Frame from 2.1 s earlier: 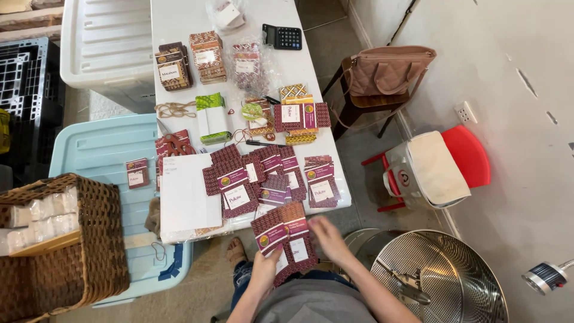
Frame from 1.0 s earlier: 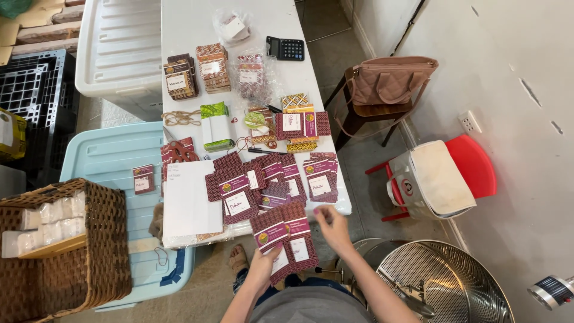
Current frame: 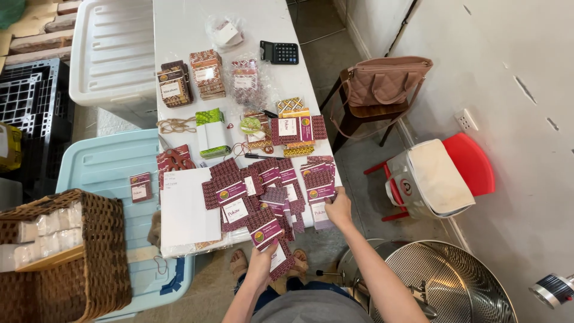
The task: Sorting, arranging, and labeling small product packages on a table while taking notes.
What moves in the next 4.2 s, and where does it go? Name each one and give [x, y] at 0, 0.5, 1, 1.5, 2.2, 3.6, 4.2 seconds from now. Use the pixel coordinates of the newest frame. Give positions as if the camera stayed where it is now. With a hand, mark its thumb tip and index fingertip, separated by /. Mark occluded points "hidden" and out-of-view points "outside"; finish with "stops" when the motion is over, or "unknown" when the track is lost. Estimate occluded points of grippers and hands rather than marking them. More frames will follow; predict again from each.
stack of maroon Pukaw packages: [269, 241] [268, 245] [268, 247] [272, 254] [268, 260] [260, 262] [248, 276]
left hand: [278, 240]/[280, 236] [275, 239]/[281, 230] [272, 246]/[279, 231] [273, 254]/[276, 247] [265, 263]/[274, 256] [259, 268]/[263, 262] [249, 281]/[254, 272]
right hand: [329, 200]/[333, 191] [327, 199]/[332, 189] [326, 198]/[332, 192] [311, 234]/[309, 232] [272, 282]/[270, 250] [281, 244]/[278, 243] [247, 276]/[249, 265]

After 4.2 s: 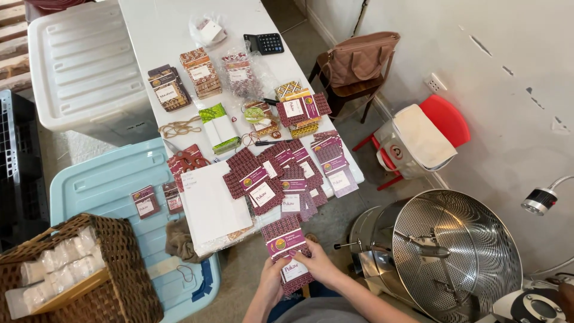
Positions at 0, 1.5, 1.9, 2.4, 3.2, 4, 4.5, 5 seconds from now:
stack of maroon Pukaw packages: [288, 253] [275, 246] [281, 242] [306, 224] [321, 202] [313, 224] [308, 242] [306, 246]
left hand: [290, 258]/[291, 250] [261, 246]/[266, 242] [270, 248]/[271, 240] [299, 228]/[296, 225] [315, 205]/[310, 197] [307, 227]/[302, 222] [304, 244]/[299, 238] [306, 252]/[299, 245]
right hand: [290, 252]/[288, 243] [291, 239]/[286, 230] [295, 233]/[289, 226] [318, 215]/[313, 212] [328, 194]/[327, 186] [317, 221]/[315, 211] [312, 242]/[310, 235] [310, 247]/[308, 240]

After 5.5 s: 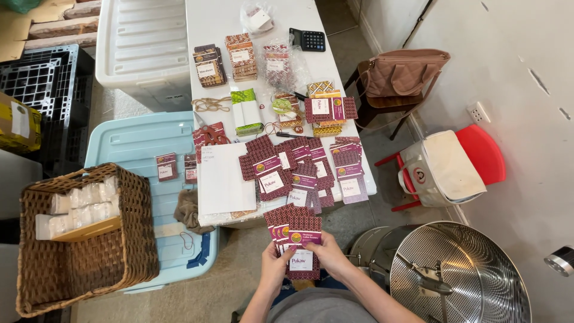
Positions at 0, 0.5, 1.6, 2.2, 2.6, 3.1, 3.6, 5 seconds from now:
stack of maroon Pukaw packages: [297, 241] [299, 242] [287, 244] [276, 224] [282, 151] [242, 135] [226, 142] [283, 195]
black pen: [291, 135] [291, 135] [291, 135] [291, 135] [291, 135] [291, 135] [281, 132] [302, 187]
left hand: [295, 246]/[291, 239] [297, 247]/[293, 240] [286, 251]/[282, 242] [277, 231]/[273, 222] [280, 169]/[276, 156] [248, 155]/[235, 140] [232, 161]/[218, 148] [290, 209]/[278, 195]
right hand: [302, 243]/[300, 235] [303, 244]/[301, 236] [294, 250]/[289, 237] [280, 220]/[279, 201] [294, 149]/[289, 143] [296, 137]/[292, 136] [290, 136]/[288, 135] [292, 194]/[293, 173]

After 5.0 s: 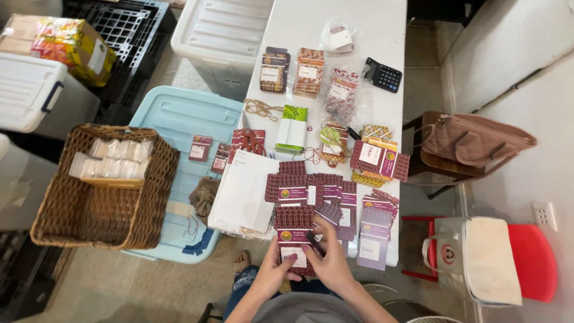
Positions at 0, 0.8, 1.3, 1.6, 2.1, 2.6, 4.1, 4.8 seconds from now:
stack of maroon Pukaw packages: [295, 239] [255, 235] [266, 256] [255, 244] [240, 193] [241, 193] hidden [240, 196]
black pen: [317, 245] [254, 230] [269, 255] [255, 241] [231, 182] [231, 184] [274, 216] [387, 210]
white sheet of paper with notes: [246, 190] [246, 190] [245, 191] [197, 187] [180, 198] [186, 200] [238, 208] [336, 209]
left hand: [296, 255]/[291, 233] [220, 231]/[230, 217] [228, 197]/[227, 193] [179, 200]/[183, 195] [165, 213]/[165, 212] [171, 214]/[173, 213] [214, 212]/[223, 205] [314, 200]/[316, 197]
right hand: [304, 244]/[314, 221] [258, 240]/[262, 228] [271, 261]/[276, 250] [259, 249]/[269, 237] [244, 203]/[258, 177] [244, 205]/[255, 176] [272, 221]/[279, 225] [368, 217]/[369, 225]

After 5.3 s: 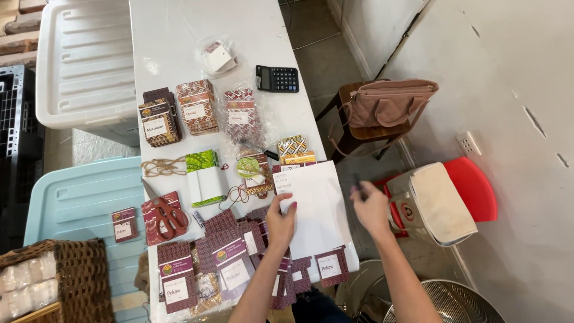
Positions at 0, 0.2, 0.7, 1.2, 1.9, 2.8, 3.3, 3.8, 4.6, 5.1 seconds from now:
black pen: [360, 188] [385, 179] [321, 164] [319, 163] [316, 165] [317, 166] [319, 167] [322, 167] [329, 168] [391, 183]
left hand: [298, 205]/[291, 196] [297, 206]/[292, 196] [301, 205]/[290, 185] [301, 195]/[291, 175] [300, 195]/[290, 174] [299, 197]/[289, 177] [299, 197]/[289, 178] [300, 198]/[290, 178] [298, 200]/[289, 181] [305, 212]/[302, 202]
right hand: [353, 186]/[351, 189] [387, 163]/[356, 160] [314, 147]/[303, 163] [294, 152]/[306, 168] [296, 155]/[306, 170] [301, 154]/[309, 170] [303, 155]/[310, 171] [310, 153]/[314, 171] [313, 154]/[316, 170] [393, 167]/[372, 173]

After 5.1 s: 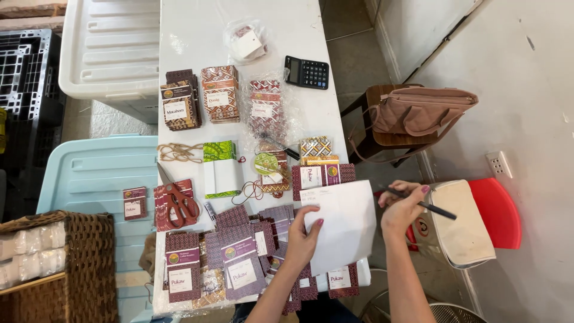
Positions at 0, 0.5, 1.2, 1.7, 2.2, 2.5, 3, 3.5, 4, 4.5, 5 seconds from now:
black pen: [420, 203] [422, 213] [415, 223] [383, 208] [392, 230] [371, 256] [358, 293] [320, 315] [309, 319] [304, 320] [310, 319]
white sheet of paper with notes: [337, 225] [336, 235] [334, 225] [329, 220] [327, 267] [316, 283] [290, 305] outside outside outside outside
left hand: [321, 221]/[320, 209] [323, 224]/[324, 218] [320, 216]/[321, 209] [316, 214]/[315, 205] [311, 254]/[312, 248] [294, 267]/[296, 261] [269, 288]/[273, 282] [240, 311]/[243, 303] [226, 320]/[228, 310] [222, 320]/[223, 311] [233, 315]/[234, 311]
right hand: [425, 186]/[400, 189] [421, 193]/[401, 203] [408, 191]/[391, 209] [388, 184]/[366, 192] [377, 205]/[373, 208] [360, 233]/[354, 241] [341, 260]/[338, 279] [299, 283]/[299, 294] [290, 287]/[290, 300] [284, 287]/[282, 298] [290, 285]/[289, 294]

